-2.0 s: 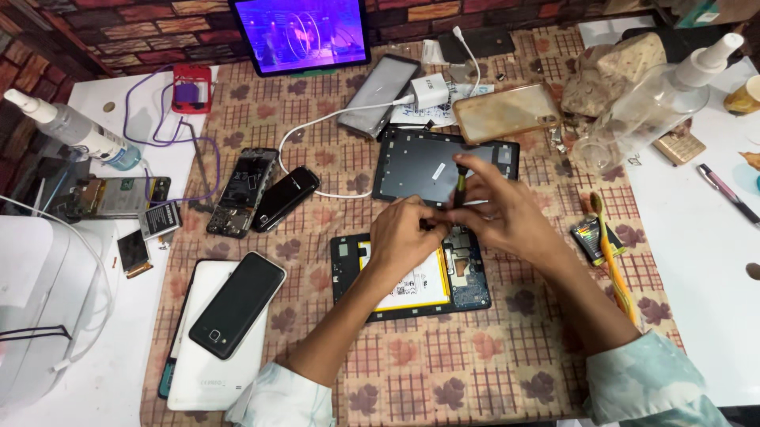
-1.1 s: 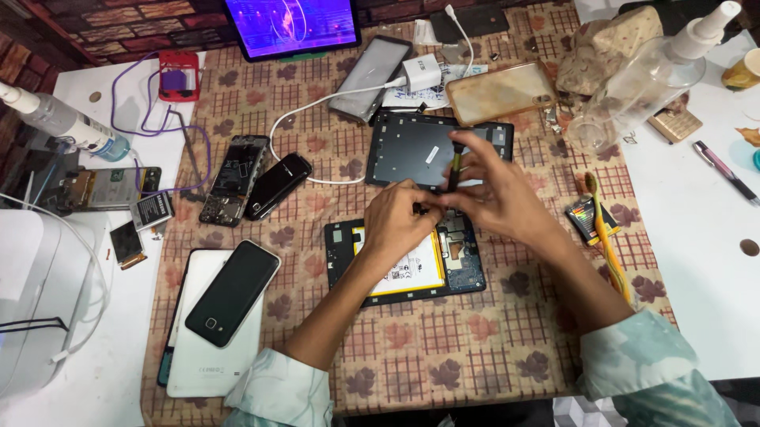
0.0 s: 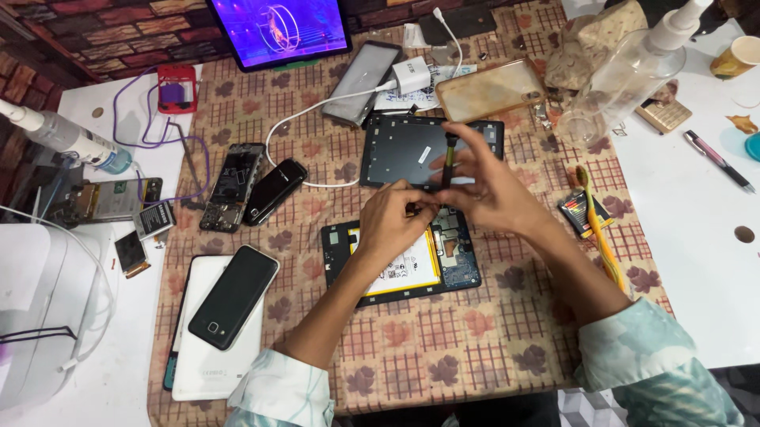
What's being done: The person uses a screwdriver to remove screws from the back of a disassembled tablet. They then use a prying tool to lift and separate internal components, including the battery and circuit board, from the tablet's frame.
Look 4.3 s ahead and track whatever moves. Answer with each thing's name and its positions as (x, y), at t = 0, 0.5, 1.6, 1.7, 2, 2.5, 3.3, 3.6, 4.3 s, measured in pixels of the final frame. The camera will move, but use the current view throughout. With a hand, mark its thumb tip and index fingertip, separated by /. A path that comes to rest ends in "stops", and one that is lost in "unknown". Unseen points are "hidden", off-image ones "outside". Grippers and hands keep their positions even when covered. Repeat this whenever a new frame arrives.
black and green screwdriver: (448, 163) (450, 161) (477, 164) (476, 165) (480, 159) (485, 157) (465, 173) (443, 186) (457, 205)
left hand: (434, 210)/(432, 204) (434, 210)/(435, 204) (434, 219)/(429, 209) (430, 219)/(429, 214) (437, 216)/(431, 203) (430, 222)/(428, 214) (410, 188)/(412, 185) (418, 229)/(423, 212) (425, 236)/(421, 211)
right hand: (440, 200)/(442, 127) (451, 192)/(448, 122) (468, 191)/(484, 122) (467, 192)/(483, 123) (469, 187)/(486, 118) (470, 183)/(492, 117) (457, 202)/(470, 132) (441, 215)/(443, 150) (448, 234)/(470, 165)

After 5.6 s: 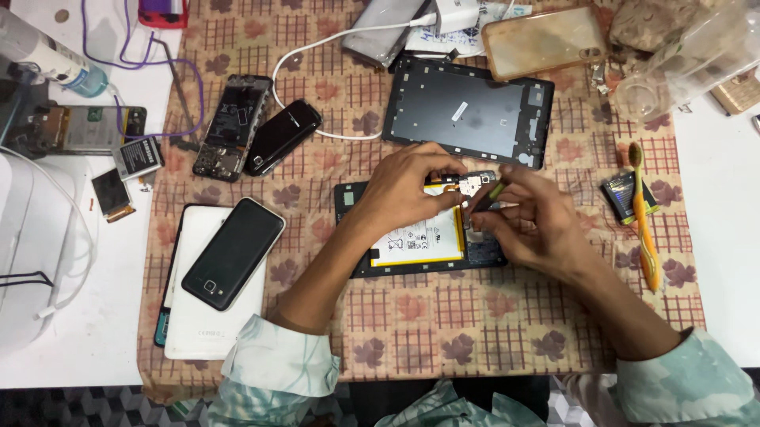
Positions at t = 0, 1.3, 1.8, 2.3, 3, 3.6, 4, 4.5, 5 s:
black and green screwdriver: (489, 197) (477, 195) (475, 195) (474, 194) (480, 191) (549, 143) (572, 140) (554, 145) (514, 178)
left hand: (459, 199)/(461, 173) (464, 211)/(468, 170) (461, 214)/(464, 172) (463, 215)/(459, 174) (456, 234)/(455, 204) (460, 232)/(465, 225) (462, 219)/(457, 209) (444, 142)/(449, 137) (472, 215)/(470, 174)
right hand: (481, 219)/(500, 168) (468, 224)/(476, 164) (469, 218)/(477, 161) (470, 218)/(476, 163) (471, 224)/(481, 160) (522, 173)/(587, 97) (539, 172)/(617, 90) (527, 177)/(583, 102) (502, 207)/(524, 132)

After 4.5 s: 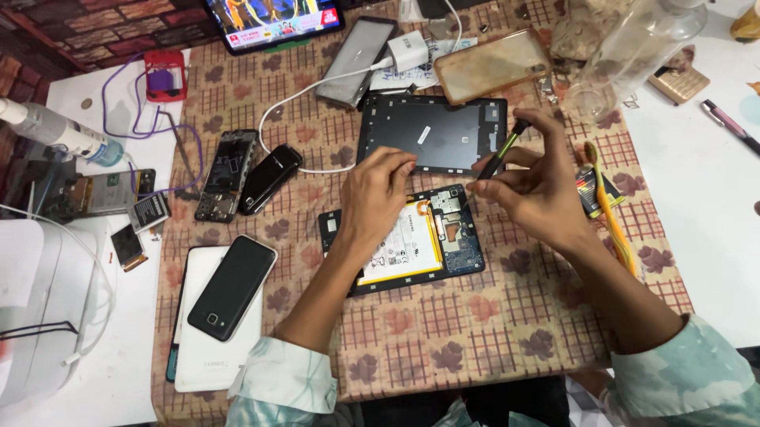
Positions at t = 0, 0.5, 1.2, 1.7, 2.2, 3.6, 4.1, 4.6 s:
black and green screwdriver: (500, 154) (472, 188) (463, 203) (463, 200) (460, 199) (459, 200) (502, 157) (506, 154)
left hand: (406, 165)/(411, 160) (442, 227)/(435, 190) (440, 226)/(435, 194) (441, 223)/(434, 196) (441, 227)/(433, 198) (446, 229)/(445, 217) (452, 238)/(458, 227) (449, 236)/(448, 226)
right hand: (483, 186)/(516, 114) (466, 215)/(472, 146) (457, 230)/(460, 172) (463, 225)/(456, 169) (456, 225)/(454, 166) (463, 228)/(451, 168) (484, 186)/(514, 116) (490, 179)/(525, 108)

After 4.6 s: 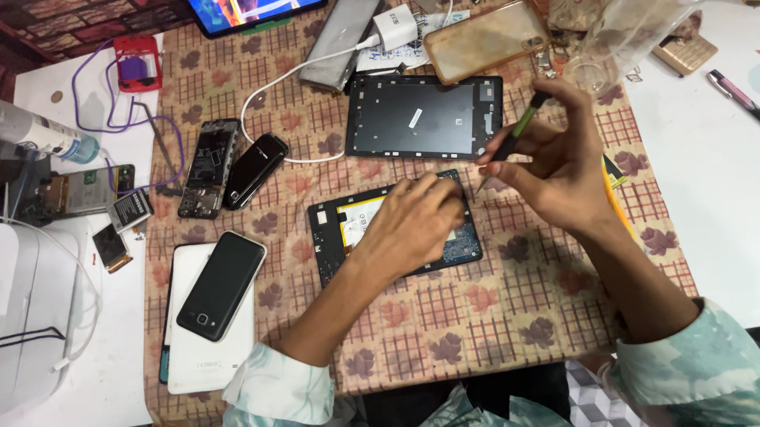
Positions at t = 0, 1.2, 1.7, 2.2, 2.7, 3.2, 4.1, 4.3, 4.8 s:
black and green screwdriver: (512, 138) (470, 201) (463, 209) (463, 214) (465, 216) (465, 217) (486, 227) (483, 224) (476, 225)
left hand: (451, 224)/(450, 214) (446, 218)/(446, 194) (446, 219)/(445, 196) (444, 216)/(441, 194) (447, 217)/(443, 195) (449, 218)/(444, 195) (451, 224)/(445, 203) (456, 233)/(447, 204) (458, 237)/(450, 196)
right hand: (495, 165)/(533, 86) (476, 237)/(454, 167) (472, 239)/(445, 176) (468, 246)/(445, 191) (472, 246)/(444, 192) (474, 246)/(449, 194) (485, 258)/(485, 202) (481, 253)/(482, 197) (475, 253)/(463, 201)

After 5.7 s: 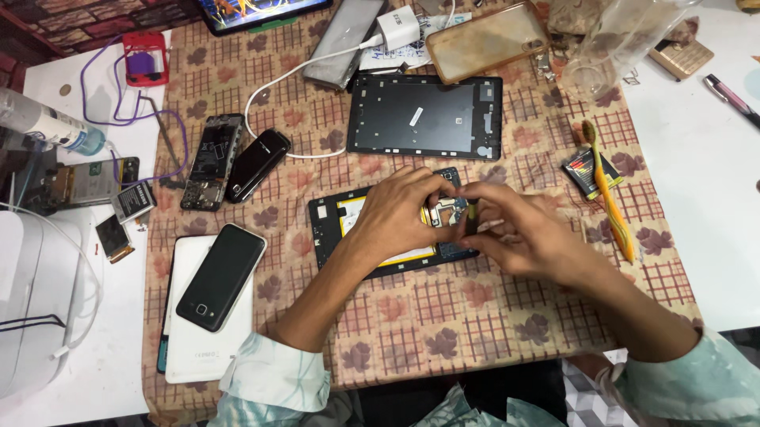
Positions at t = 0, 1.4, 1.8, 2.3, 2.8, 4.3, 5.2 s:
black and green screwdriver: (471, 217) (479, 213) (519, 176) (522, 166) (475, 203) (447, 209) (443, 208)
left hand: (460, 233)/(451, 197) (460, 262)/(460, 226) (450, 255)/(461, 251) (413, 146)/(414, 146) (442, 218)/(429, 185) (438, 219)/(431, 173) (435, 227)/(428, 171)
right hand: (469, 247)/(458, 188) (484, 237)/(476, 178) (509, 203)/(540, 127) (506, 191)/(553, 125) (468, 226)/(496, 169) (445, 243)/(439, 184) (442, 236)/(431, 178)

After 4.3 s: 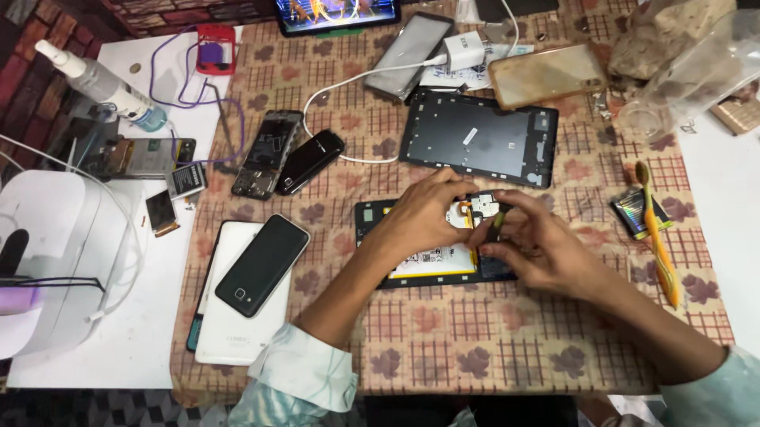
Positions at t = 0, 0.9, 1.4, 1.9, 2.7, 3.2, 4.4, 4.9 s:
black and green screwdriver: (495, 225) (491, 224) (489, 223) (488, 223) (490, 224) (572, 159) (583, 155) (577, 165)
left hand: (481, 235)/(479, 190) (477, 242)/(476, 188) (475, 252)/(475, 184) (473, 251)/(474, 186) (475, 251)/(482, 195) (484, 258)/(479, 244) (481, 155)/(466, 150) (482, 241)/(465, 197)
right hand: (487, 259)/(492, 200) (485, 252)/(482, 194) (484, 257)/(481, 197) (486, 250)/(483, 191) (489, 258)/(484, 198) (549, 185)/(602, 116) (558, 177)/(616, 119) (550, 184)/(608, 132)

